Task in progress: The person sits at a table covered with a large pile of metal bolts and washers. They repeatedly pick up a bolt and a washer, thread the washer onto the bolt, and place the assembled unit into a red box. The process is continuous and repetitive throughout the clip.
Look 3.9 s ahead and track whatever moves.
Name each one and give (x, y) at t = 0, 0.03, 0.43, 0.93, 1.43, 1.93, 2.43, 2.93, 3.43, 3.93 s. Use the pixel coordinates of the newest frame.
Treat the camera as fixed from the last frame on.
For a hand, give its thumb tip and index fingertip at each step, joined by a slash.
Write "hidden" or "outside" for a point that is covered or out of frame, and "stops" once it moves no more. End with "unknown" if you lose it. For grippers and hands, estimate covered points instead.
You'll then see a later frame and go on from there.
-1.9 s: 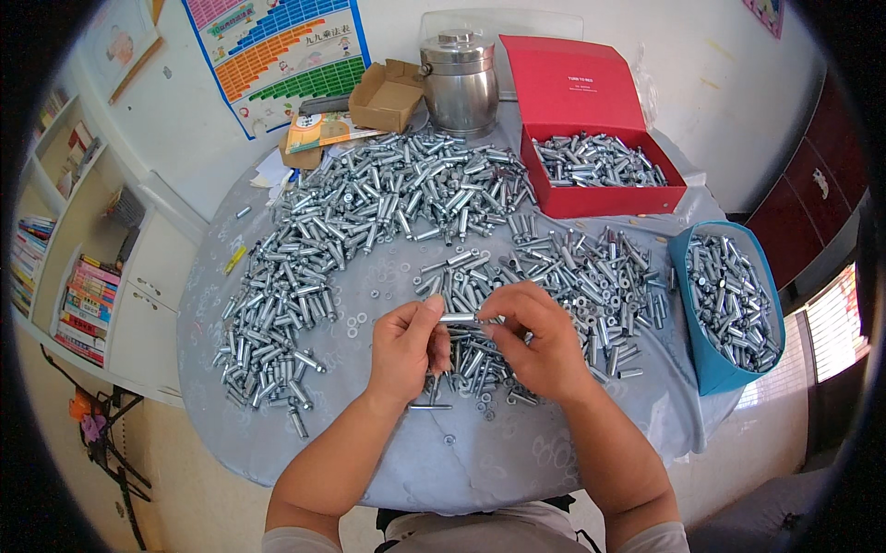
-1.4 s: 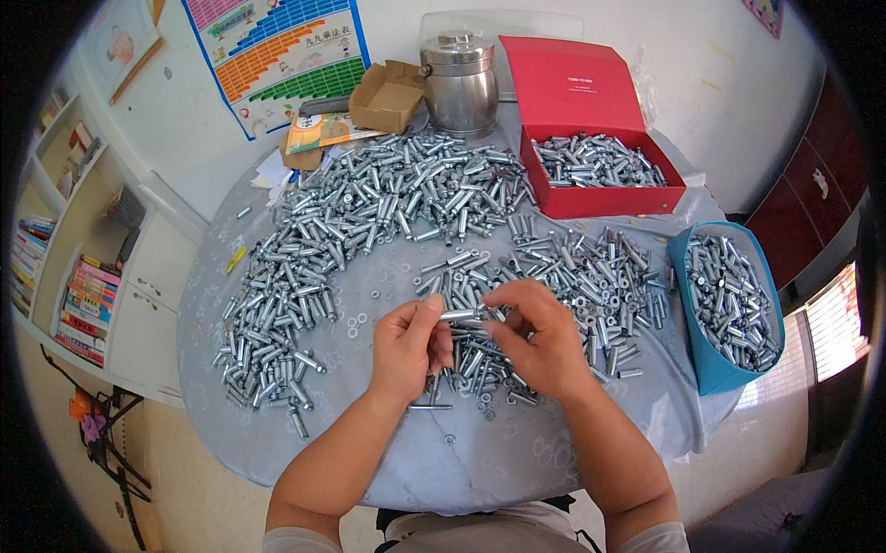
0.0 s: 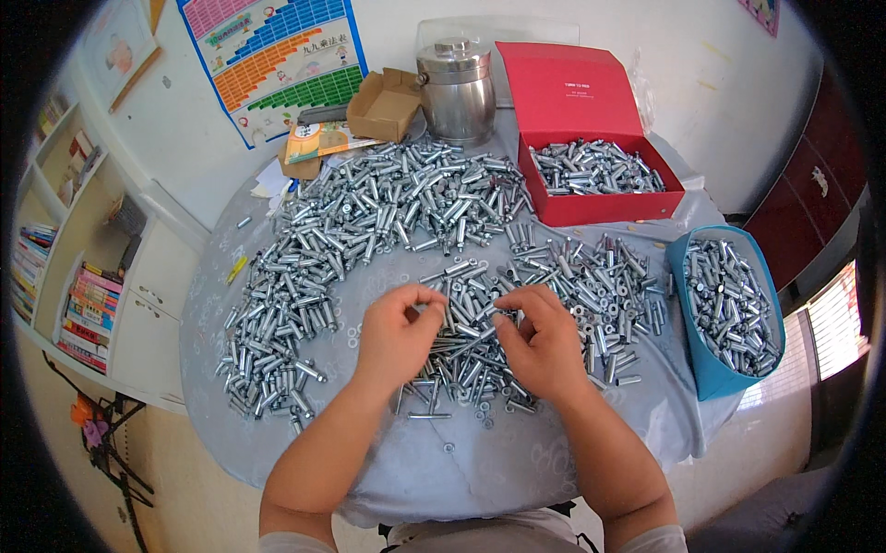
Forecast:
silver sleeve anchor bolt: hidden hidden hidden (459, 313) (469, 324) (474, 322) (470, 321) (469, 321) (470, 316) (505, 302)
left hand: (438, 311)/(440, 306) (435, 300)/(436, 293) (423, 256)/(423, 238) (455, 320)/(455, 298) (455, 328)/(458, 312) (451, 323)/(457, 315) (446, 324)/(452, 317) (446, 323)/(451, 319) (453, 324)/(455, 314) (455, 324)/(451, 315)
right hand: (503, 323)/(503, 307) (503, 321)/(504, 306) (501, 337)/(490, 320) (498, 313)/(501, 306) (492, 317)/(489, 322) (489, 326)/(490, 310) (489, 327)/(486, 313) (493, 321)/(491, 304) (487, 333)/(487, 312) (511, 313)/(515, 293)

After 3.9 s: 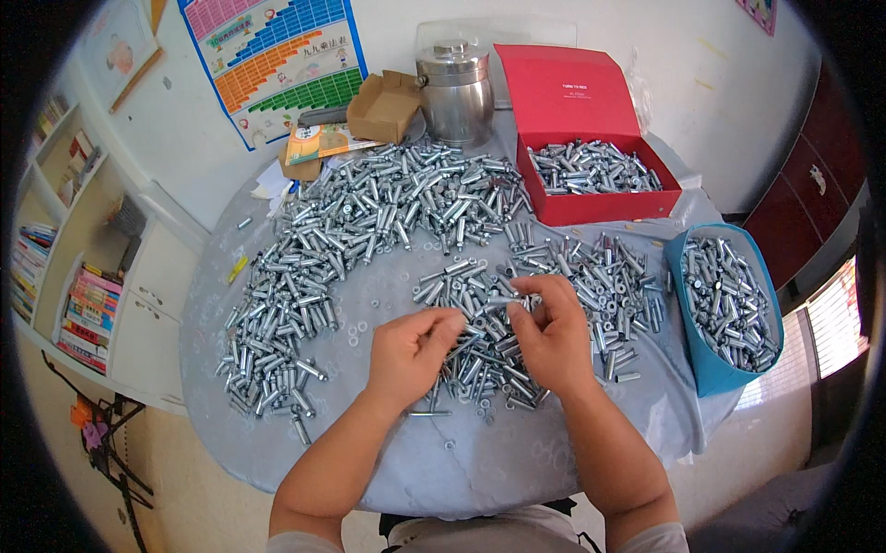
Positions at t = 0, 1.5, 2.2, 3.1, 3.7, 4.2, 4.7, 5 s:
silver sleeve anchor bolt: hidden (473, 318) (473, 323) (472, 326) (469, 323) (468, 317) (477, 327) (496, 305)
right hand: (513, 310)/(516, 290) (492, 324)/(490, 303) (488, 331)/(487, 313) (487, 328)/(487, 309) (490, 328)/(487, 311) (501, 326)/(491, 304) (492, 337)/(485, 315) (511, 315)/(512, 298)

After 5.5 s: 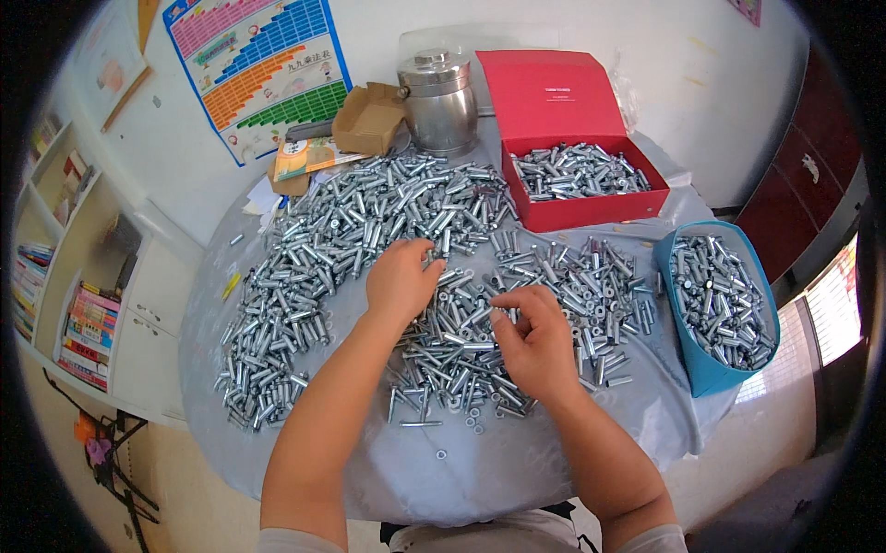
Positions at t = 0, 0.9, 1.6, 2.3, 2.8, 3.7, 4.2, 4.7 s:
left hand: (437, 265)/(430, 251) (432, 314)/(436, 309) (448, 340)/(448, 326) (433, 325)/(441, 326) (430, 324)/(438, 328) (428, 320)/(437, 331) (422, 312)/(431, 344) (421, 311)/(431, 344)
right hand: (498, 318)/(499, 305) (488, 325)/(489, 312) (479, 330)/(481, 321) (477, 333)/(479, 314) (475, 336)/(477, 314) (474, 336)/(475, 317) (477, 342)/(474, 325) (473, 344)/(470, 327)

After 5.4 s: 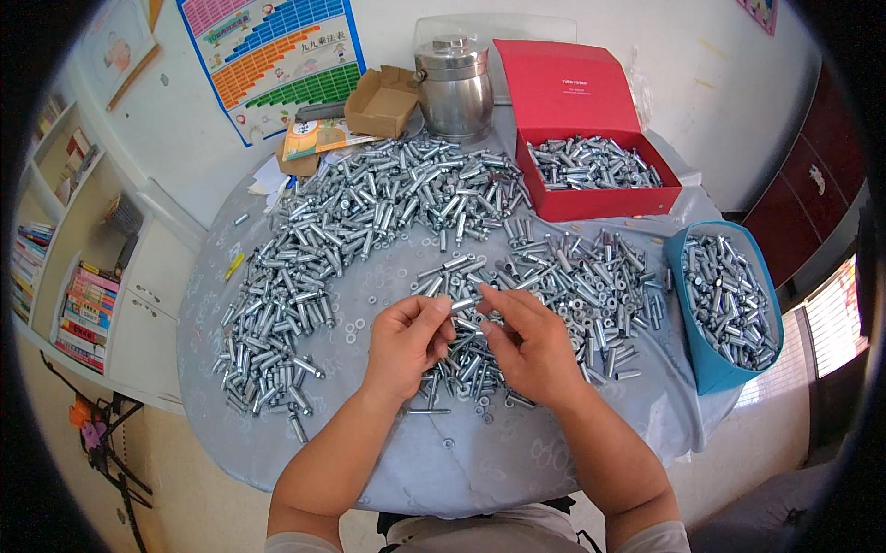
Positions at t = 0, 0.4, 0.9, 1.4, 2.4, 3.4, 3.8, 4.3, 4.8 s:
silver sleeve anchor bolt: (462, 304) (470, 316) (496, 304) hidden hidden hidden hidden hidden hidden
left hand: (442, 299)/(448, 316) (449, 306)/(460, 307) (418, 313)/(405, 295) (337, 316)/(307, 303) (370, 296)/(376, 294) (426, 309)/(435, 302) (421, 316)/(430, 305) (429, 326)/(438, 316) (430, 324)/(439, 315)
right hand: (489, 329)/(484, 293) (489, 329)/(489, 300) (500, 319)/(503, 297) (495, 317)/(496, 303) (492, 285)/(485, 279) (473, 313)/(469, 299) (471, 323)/(467, 308) stops

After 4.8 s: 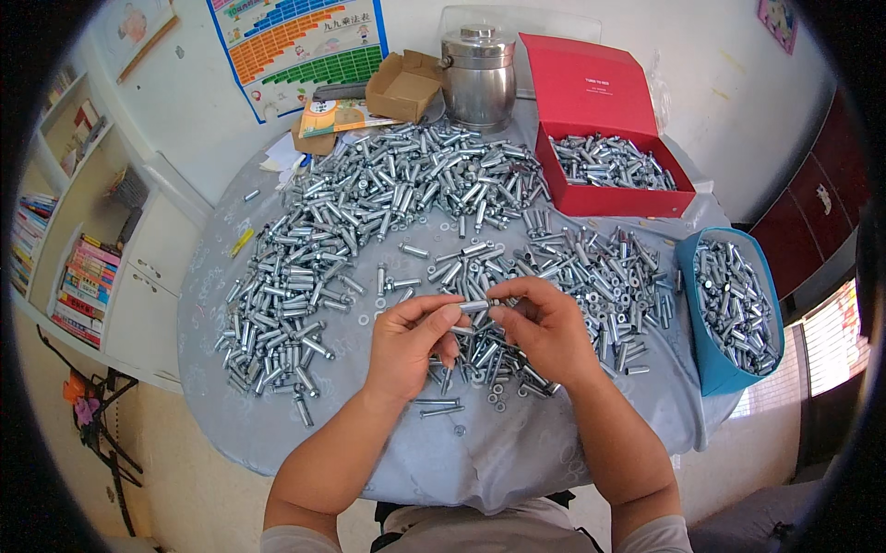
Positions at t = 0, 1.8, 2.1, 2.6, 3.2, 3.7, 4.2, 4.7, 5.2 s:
silver sleeve anchor bolt: (475, 306) (479, 311) (476, 300) (515, 288) hidden hidden hidden hidden hidden
silver sleeve anchor bolt: (460, 330) (463, 339) (444, 332) (446, 324) (476, 319) stops
left hand: (449, 308)/(458, 299) (455, 312)/(459, 310) (434, 297)/(444, 295) (430, 298)/(440, 286) (467, 331)/(461, 294) (458, 321)/(461, 311) (453, 319)/(459, 310) stops
right hand: (492, 310)/(491, 296) (492, 320)/(489, 299) (502, 310)/(502, 290) (512, 299)/(513, 278) (497, 315)/(498, 299) (497, 315)/(495, 304) (492, 321)/(491, 304) (491, 322)/(491, 305) (490, 321)/(491, 297)

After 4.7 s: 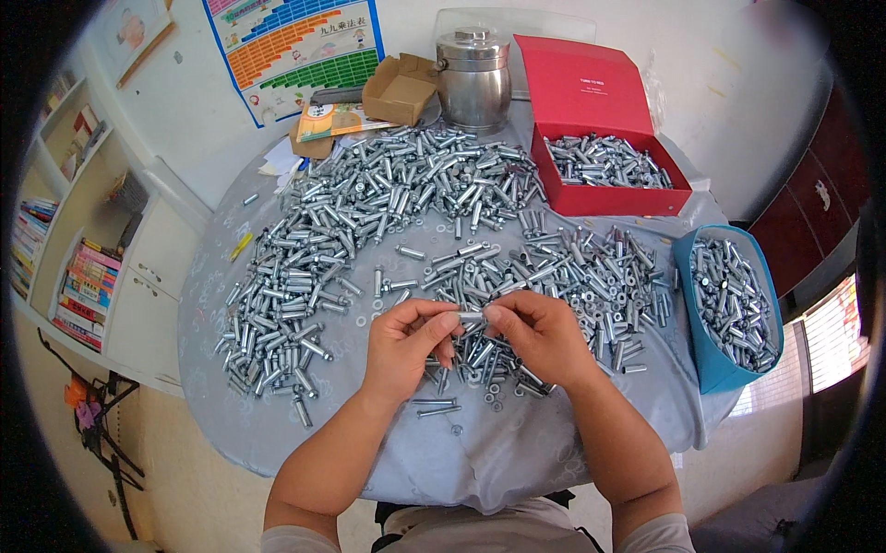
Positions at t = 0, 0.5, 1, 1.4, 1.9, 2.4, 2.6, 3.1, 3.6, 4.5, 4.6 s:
silver sleeve anchor bolt: (471, 317) (470, 314) (463, 309) (464, 305) (502, 281) hidden hidden hidden hidden hidden hidden
silver sleeve anchor bolt: (403, 297) (403, 297) (403, 297) (403, 297) (403, 297) (403, 297) (403, 297) (408, 296) (426, 301) (466, 312) (465, 312)
left hand: (449, 317)/(455, 310) (447, 315)/(453, 309) (438, 308)/(445, 312) (444, 310)/(447, 303) (428, 300)/(436, 298) (390, 298)/(381, 290) (399, 317)/(386, 308) (400, 301)/(402, 288) (445, 326)/(441, 290) (448, 321)/(454, 309) (447, 320)/(454, 308)
right hand: (486, 322)/(486, 305) (485, 321)/(486, 297) (498, 315)/(494, 292) (488, 319)/(485, 296) (515, 299)/(516, 275) (518, 293)/(520, 273) (518, 294)/(518, 275) (517, 294)/(517, 276) (501, 306)/(501, 291) (490, 319)/(488, 302) (488, 319)/(487, 298)

